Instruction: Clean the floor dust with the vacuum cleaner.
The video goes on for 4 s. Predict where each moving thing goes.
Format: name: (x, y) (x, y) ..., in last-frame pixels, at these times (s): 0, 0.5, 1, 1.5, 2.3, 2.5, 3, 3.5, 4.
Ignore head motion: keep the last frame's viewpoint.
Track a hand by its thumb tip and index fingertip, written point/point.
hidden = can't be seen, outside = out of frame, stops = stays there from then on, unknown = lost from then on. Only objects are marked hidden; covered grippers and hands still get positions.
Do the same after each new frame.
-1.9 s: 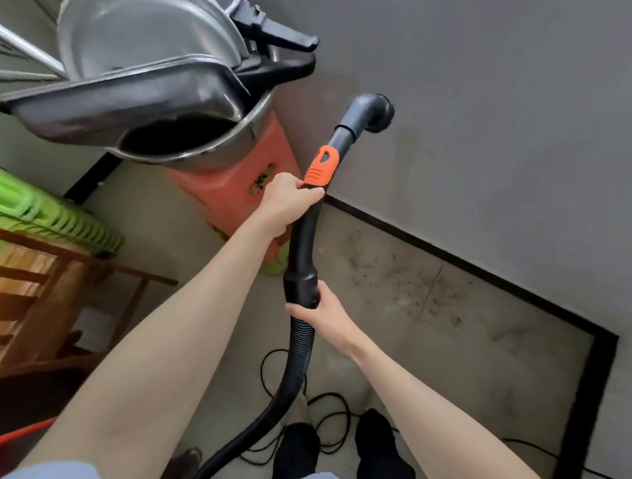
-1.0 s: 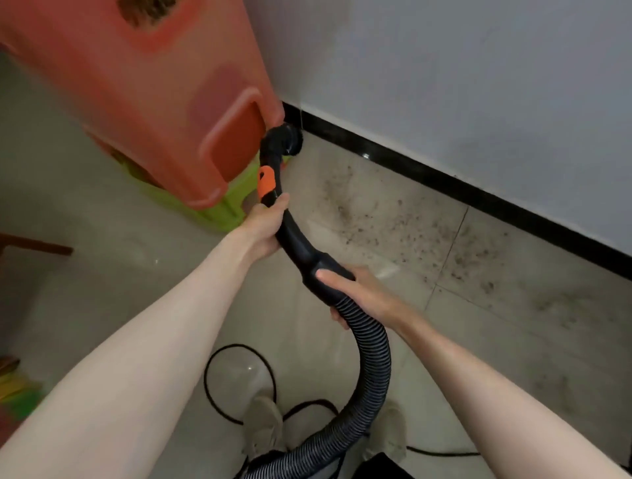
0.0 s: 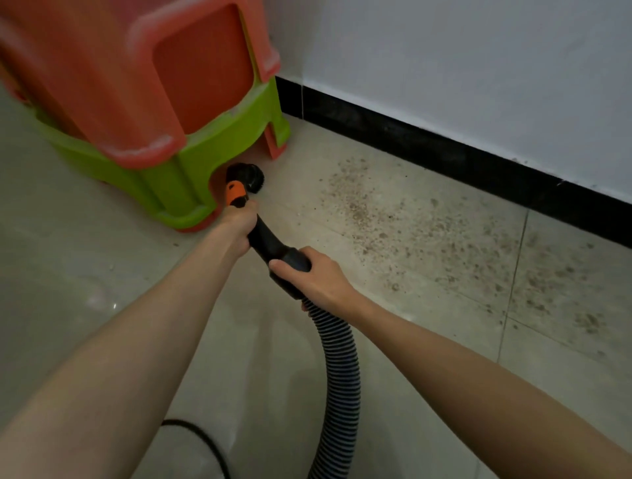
black vacuum hose with handle and brush nozzle: (276, 254) (327, 249) (322, 222) (361, 220) (428, 256) (399, 240) (325, 209) (323, 224) (360, 236)
left hand: (254, 200)/(245, 210) (317, 194)/(307, 204) (321, 169)/(314, 187) (363, 169)/(356, 184) (441, 201)/(427, 218) (410, 190)/(402, 207) (326, 160)/(323, 181) (323, 171)/(314, 189) (366, 181)/(355, 197)
right hand: (272, 262)/(285, 264) (318, 260)/(331, 267) (324, 223)/(327, 240) (363, 222)/(364, 241) (429, 259)/(426, 278) (397, 242)/(399, 263) (323, 210)/(331, 230) (322, 226)/(327, 246) (363, 238)/(364, 257)

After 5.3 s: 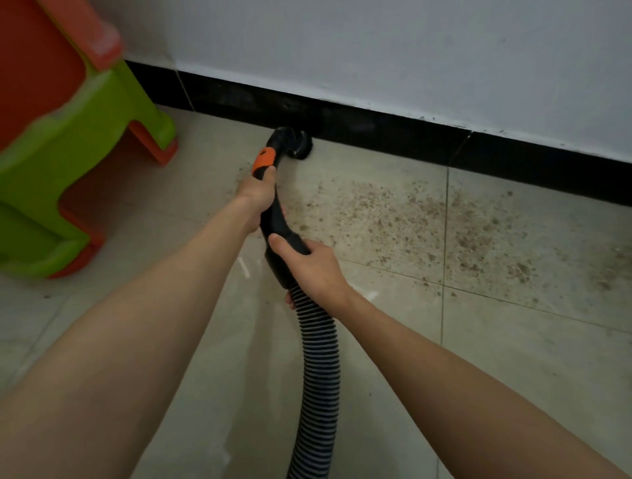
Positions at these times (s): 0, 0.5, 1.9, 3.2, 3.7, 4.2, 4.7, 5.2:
black vacuum hose with handle and brush nozzle: (275, 228) (206, 252) (336, 277) (183, 273) (190, 282) (245, 291) (311, 301) (346, 312)
left hand: (272, 166)/(269, 187) (192, 185)/(195, 208) (344, 206)/(334, 223) (173, 206)/(175, 225) (186, 211)/(190, 236) (244, 217)/(245, 240) (322, 223)/(312, 242) (363, 233)/(351, 255)
right hand: (267, 236)/(280, 258) (192, 263)/(213, 285) (333, 290)/(337, 315) (164, 296)/(192, 320) (168, 305)/(196, 331) (234, 313)/(251, 333) (309, 320)/(313, 343) (344, 330)/(344, 352)

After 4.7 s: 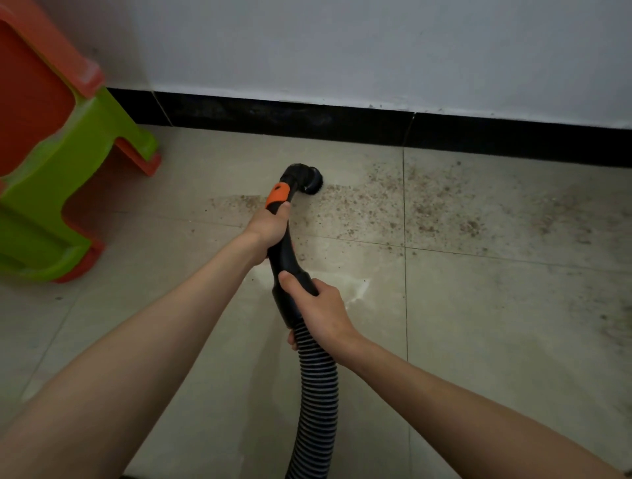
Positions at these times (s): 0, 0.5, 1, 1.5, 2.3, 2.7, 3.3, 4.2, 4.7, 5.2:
black vacuum hose with handle and brush nozzle: (284, 265) (315, 270) (216, 243) (154, 294) (182, 287) (203, 321) (166, 371) (246, 399) (234, 420) (276, 435)
left hand: (288, 202)/(284, 220) (324, 206)/(318, 228) (217, 188)/(220, 210) (139, 238)/(148, 258) (170, 221)/(174, 241) (190, 253)/(185, 265) (162, 284)/(163, 299) (239, 319)/(234, 330) (222, 330)/(223, 350) (263, 334)/(262, 356)
right hand: (278, 272)/(286, 293) (309, 278)/(313, 298) (203, 253)/(220, 276) (137, 308)/(168, 325) (162, 302)/(190, 320) (195, 340)/(217, 354) (144, 358)/(152, 389) (221, 388)/(234, 407) (214, 440)/(243, 456) (245, 421)/(263, 466)

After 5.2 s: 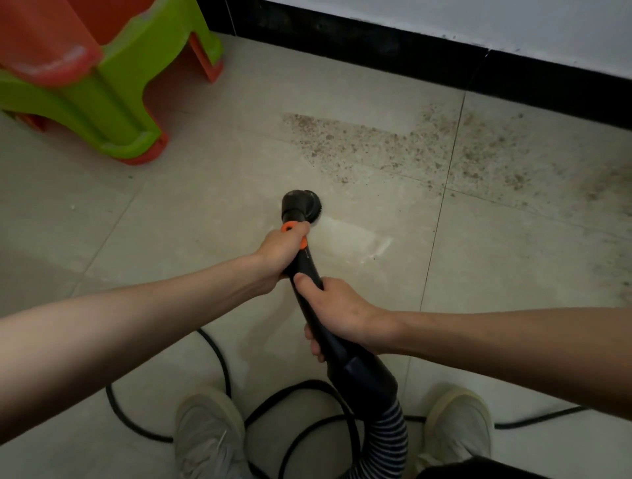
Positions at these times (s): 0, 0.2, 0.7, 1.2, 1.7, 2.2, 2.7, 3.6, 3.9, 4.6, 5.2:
black vacuum hose with handle and brush nozzle: (312, 296) (324, 268) (277, 230) (259, 203) (314, 221) (245, 208) (236, 202) (294, 187) (266, 184) (292, 190) (327, 187)
left hand: (309, 225)/(306, 241) (332, 197)/(327, 215) (286, 161)/(281, 182) (271, 139)/(267, 159) (333, 159)/(328, 177) (255, 142)/(256, 165) (249, 119)/(249, 141) (298, 120)/(299, 142) (267, 124)/(269, 145) (293, 126)/(289, 151) (331, 125)/(323, 147)
right hand: (293, 273)/(302, 309) (308, 242)/(313, 276) (264, 204)/(272, 230) (246, 177)/(251, 199) (305, 198)/(303, 219) (231, 183)/(239, 206) (237, 200)/(240, 222) (297, 178)/(293, 206) (269, 179)/(270, 210) (298, 182)/(296, 213) (334, 176)/(330, 207)

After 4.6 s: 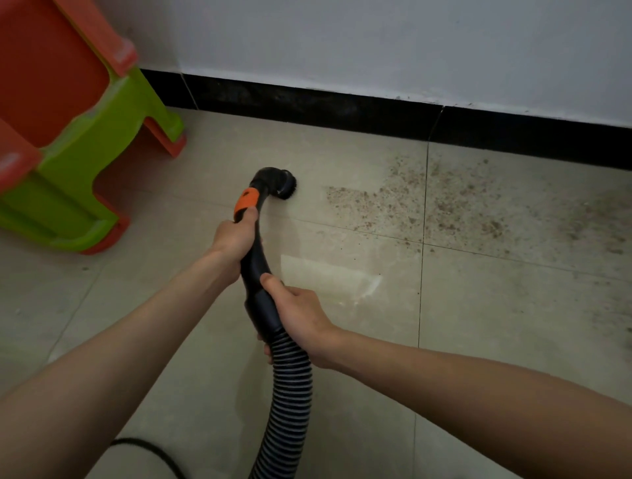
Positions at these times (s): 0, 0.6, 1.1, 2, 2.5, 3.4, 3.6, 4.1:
black vacuum hose with handle and brush nozzle: (257, 277) (295, 268) (332, 279) (330, 322) (313, 347) (337, 377) (356, 390) (389, 423)
left hand: (253, 206)/(254, 228) (293, 199)/(290, 218) (337, 209)/(332, 231) (326, 245)/(328, 266) (300, 258)/(296, 272) (329, 299)/(327, 318) (353, 313)/(350, 334) (386, 339)/(382, 361)
right hand: (258, 275)/(260, 308) (298, 264)/(298, 296) (335, 281)/(329, 316) (338, 325)/(334, 359) (323, 355)/(327, 392) (325, 406)/(339, 417) (343, 423)/(353, 424) (375, 461)/(386, 463)

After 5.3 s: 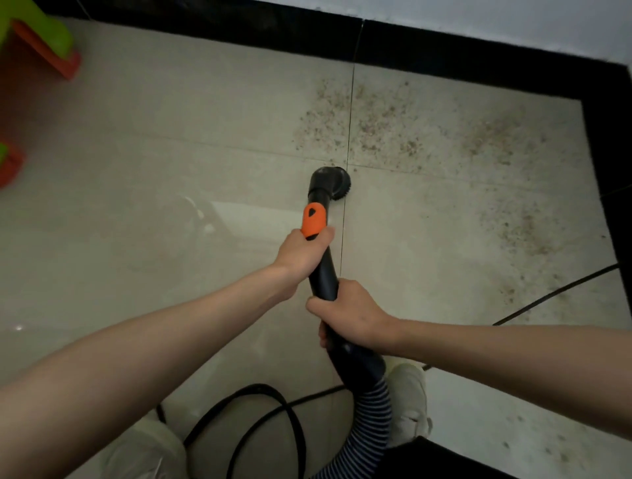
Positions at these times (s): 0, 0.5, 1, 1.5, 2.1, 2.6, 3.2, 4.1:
black vacuum hose with handle and brush nozzle: (325, 286) (298, 223) (299, 232) (323, 247) (264, 202) (311, 199) (271, 189) (272, 178)
left hand: (331, 226)/(324, 243) (306, 168)/(304, 185) (308, 177)/(305, 197) (337, 192)/(327, 210) (274, 148)/(269, 169) (330, 149)/(323, 168) (282, 136)/(277, 157) (282, 125)/(278, 146)
right hand: (312, 307)/(320, 312) (283, 239)/(292, 245) (286, 249)/(293, 253) (308, 264)/(313, 266) (254, 217)/(262, 222) (294, 212)/(298, 219) (262, 201)/(268, 207) (262, 188)/(269, 192)

